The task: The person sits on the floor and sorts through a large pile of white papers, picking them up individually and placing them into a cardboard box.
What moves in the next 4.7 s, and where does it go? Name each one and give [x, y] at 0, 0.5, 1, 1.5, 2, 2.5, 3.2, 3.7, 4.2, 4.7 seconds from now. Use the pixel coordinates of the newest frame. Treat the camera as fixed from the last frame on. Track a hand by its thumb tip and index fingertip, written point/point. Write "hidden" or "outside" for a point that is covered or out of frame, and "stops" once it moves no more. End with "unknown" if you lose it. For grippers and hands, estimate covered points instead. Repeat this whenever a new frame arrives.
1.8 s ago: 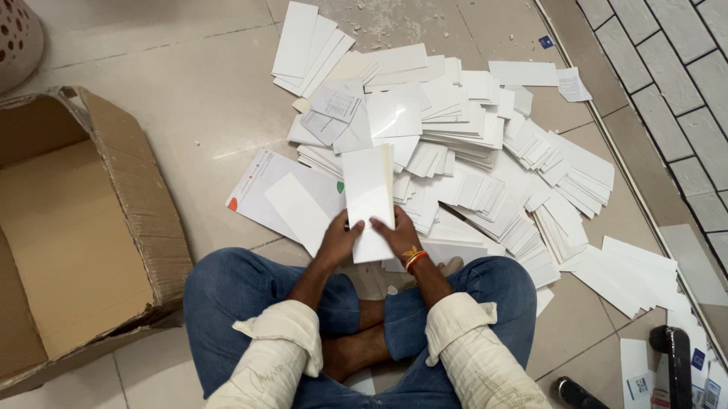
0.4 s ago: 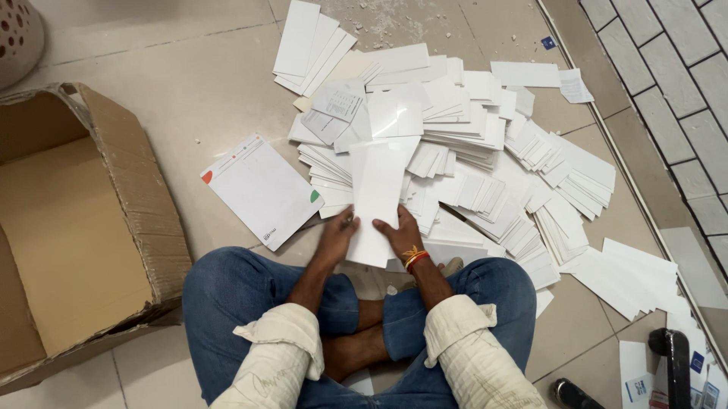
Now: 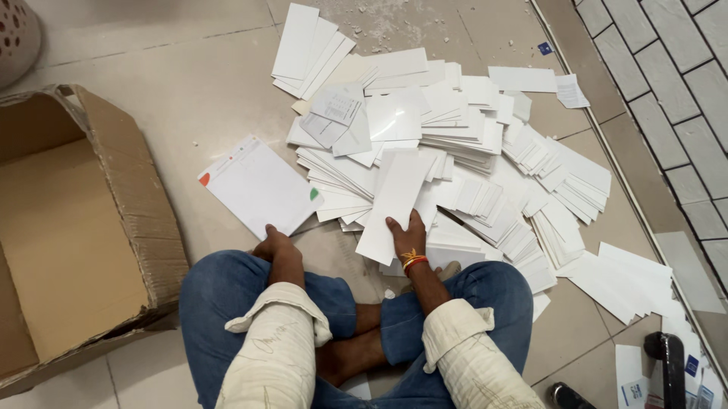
letterhead pad with red and green corners: [260, 190] [222, 133] [61, 269] [95, 261] stops
stack of long white cards: [394, 206] [389, 205] [383, 200] [338, 217] [336, 225] [328, 222] [319, 219] [331, 213] stops
long white card: hidden hidden hidden hidden hidden hidden hidden hidden [378, 219] [394, 182]
small bunch of white cards: hidden hidden hidden hidden hidden [390, 219] [368, 216] hidden hidden hidden
left hand: [268, 224]/[257, 246] [196, 168]/[195, 168] [68, 279]/[14, 270] [344, 210]/[350, 209] [343, 222]/[344, 223] [335, 217]/[335, 217] [326, 216]/[324, 214] [333, 210]/[331, 203] [332, 217]/[313, 205] [331, 215]/[319, 199]
right hand: [389, 218]/[397, 211] [387, 219]/[393, 210] [381, 216]/[386, 206] [355, 240]/[378, 209] [402, 156]/[433, 150] [400, 228]/[411, 239] [396, 242]/[408, 230] [382, 214]/[391, 204] [378, 246]/[398, 218] [401, 207]/[403, 209]

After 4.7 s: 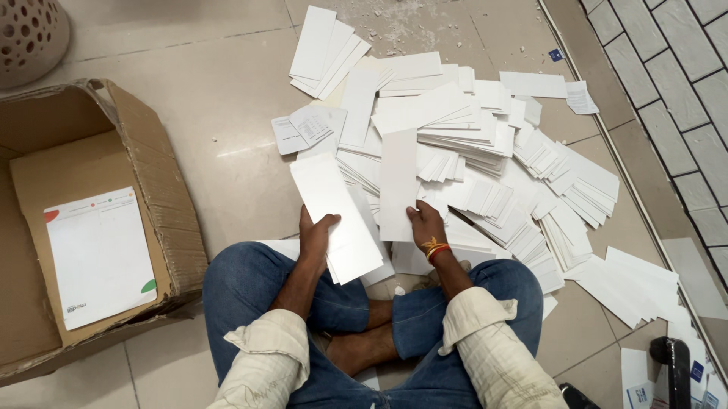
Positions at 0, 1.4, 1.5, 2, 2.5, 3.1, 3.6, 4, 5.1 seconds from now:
stack of long white cards: [337, 218] [338, 218] [326, 212] [322, 216] [337, 216] [404, 201] [410, 202] [408, 202] [383, 201]
glossy white card: [280, 248] [280, 248] [280, 248] [280, 248] [280, 248] [302, 253] [305, 250] [303, 254] [342, 209]
left hand: [337, 216]/[325, 200] [333, 210]/[323, 196] [324, 206]/[312, 193] [320, 211]/[306, 198] [333, 207]/[322, 192] [321, 250]/[313, 228] [318, 253]/[312, 234] [330, 254]/[334, 236] [333, 180]/[327, 175]
right hand: [405, 209]/[407, 212] [370, 219]/[358, 223] [370, 226]/[367, 229] [352, 255]/[365, 242] [361, 213]/[359, 209] [404, 208]/[409, 202] [411, 206]/[412, 202] [408, 213]/[414, 204] [383, 223]/[397, 206]

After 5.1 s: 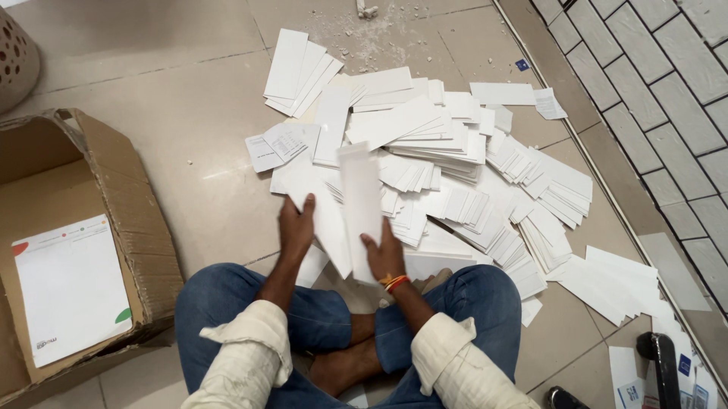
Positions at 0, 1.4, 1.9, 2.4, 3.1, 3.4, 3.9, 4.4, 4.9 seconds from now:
stack of long white cards: [363, 212] [362, 236] [341, 220] [392, 218] [396, 219] [395, 220] [400, 213] [389, 221] [353, 233]
short white card: [312, 265] [312, 265] [312, 265] [317, 246] [314, 247] [304, 248] [306, 252] [353, 214] hidden
left hand: [312, 195]/[307, 190] [388, 255]/[343, 206] [364, 224]/[327, 201] [321, 268]/[294, 231] [293, 214]/[292, 212] [315, 248]/[304, 230] [306, 248]/[304, 236] [344, 208]/[331, 192] [353, 219]/[342, 204]
right hand: [364, 234]/[377, 217] [352, 259]/[358, 242] [353, 249]/[365, 224] [387, 223]/[401, 215] [386, 226]/[399, 219] [386, 227]/[397, 220] [391, 222]/[401, 218] [384, 223]/[390, 214] [344, 249]/[360, 221]

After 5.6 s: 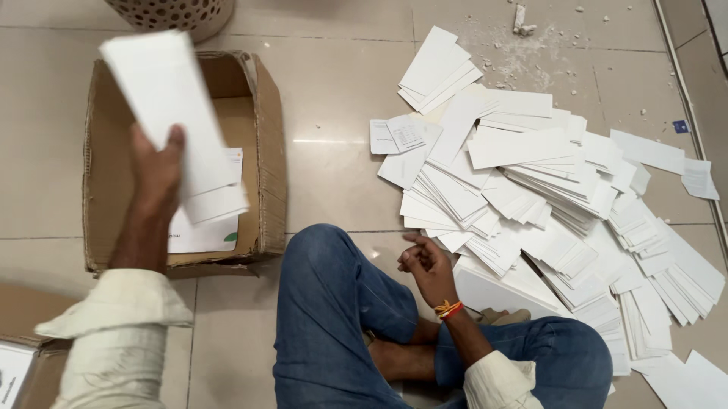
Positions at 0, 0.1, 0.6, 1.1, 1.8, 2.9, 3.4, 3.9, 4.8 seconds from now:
open cardboard box: [184, 162] [184, 162] [184, 162] [227, 146] [286, 112] stops
stack of long white cards: [174, 125] [166, 160] [251, 195] [326, 152] stops
bundle of long white cards: hidden hidden hidden hidden hidden hidden [470, 209] [462, 217] [407, 208]
left hand: [180, 126]/[161, 119] [167, 153]/[150, 146] [265, 194]/[228, 180] [318, 171]/[313, 156] [455, 280]/[451, 251] outside unknown
right hand: [406, 252]/[406, 237] [399, 253]/[397, 242] [422, 247]/[418, 239] [460, 236]/[456, 228] [466, 232]/[481, 214] [506, 240]/[501, 223] [512, 236]/[506, 224] [505, 240]/[500, 231] [468, 250]/[460, 247]

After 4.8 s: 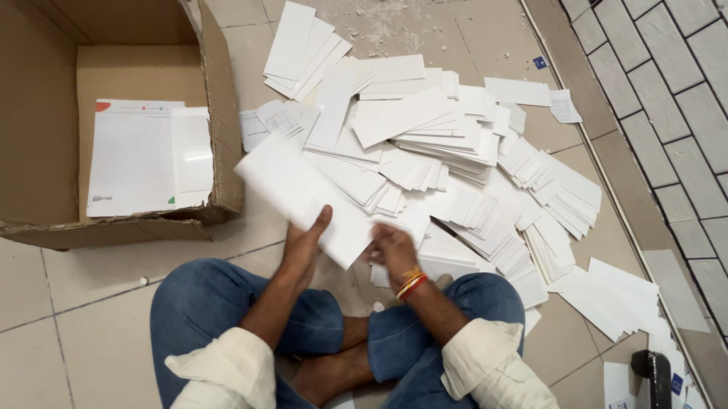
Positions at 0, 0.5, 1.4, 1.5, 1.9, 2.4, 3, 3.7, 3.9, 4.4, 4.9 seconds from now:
bundle of long white cards: [305, 199] [319, 195] [310, 183] [321, 169] [378, 140] [377, 237] [314, 200] [293, 163] [308, 174] [271, 179] [279, 175]
stiff white card: [400, 116] [400, 116] [413, 133] [405, 155] [455, 165] [513, 243] [374, 221] hidden hidden hidden hidden
thin bunch of white cards: hidden hidden hidden hidden hidden hidden hidden hidden [367, 180] [381, 146] [310, 168]
left hand: [325, 207]/[307, 199] [328, 211]/[318, 198] [323, 196]/[316, 187] [328, 182]/[322, 174] [375, 155]/[371, 164] [397, 261]/[360, 234] [325, 209]/[323, 207] [290, 169]/[289, 165] [303, 178]/[298, 172] [270, 176]/[269, 175] [271, 167]/[279, 169]
right hand: [377, 226]/[371, 225] [391, 175]/[381, 147] [441, 118]/[440, 109] [438, 129]/[437, 119] [518, 129]/[508, 114] [613, 201]/[590, 179] [435, 173]/[430, 180] [365, 210]/[381, 178] [369, 207]/[375, 192] [403, 133]/[411, 139] [338, 189]/[341, 196]

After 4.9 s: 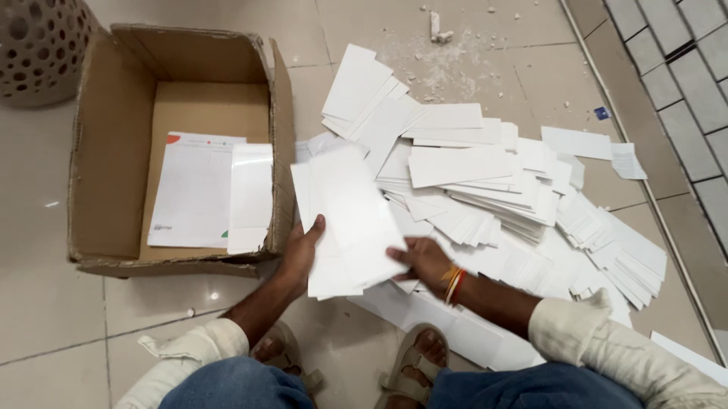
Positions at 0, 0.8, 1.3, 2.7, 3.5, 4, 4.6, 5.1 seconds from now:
bundle of long white cards: [332, 227] [359, 229] [328, 219] [339, 230] [245, 211] [247, 200] [258, 191] [258, 191]
fanned bunch of white cards: hidden hidden hidden hidden [384, 214] [384, 214] [404, 229] [384, 223]
left hand: [326, 220]/[331, 220] [329, 216]/[349, 219] [327, 225]/[324, 220] [336, 222]/[327, 203] [249, 198]/[213, 179] [255, 198]/[222, 171] [341, 210]/[331, 192] [360, 280]/[362, 262]
right hand: [390, 246]/[390, 250] [389, 257]/[391, 266] [407, 214]/[417, 204] [369, 260]/[353, 257] [380, 265]/[371, 261] [394, 239]/[402, 205] [422, 219]/[425, 198] [406, 271]/[430, 226]

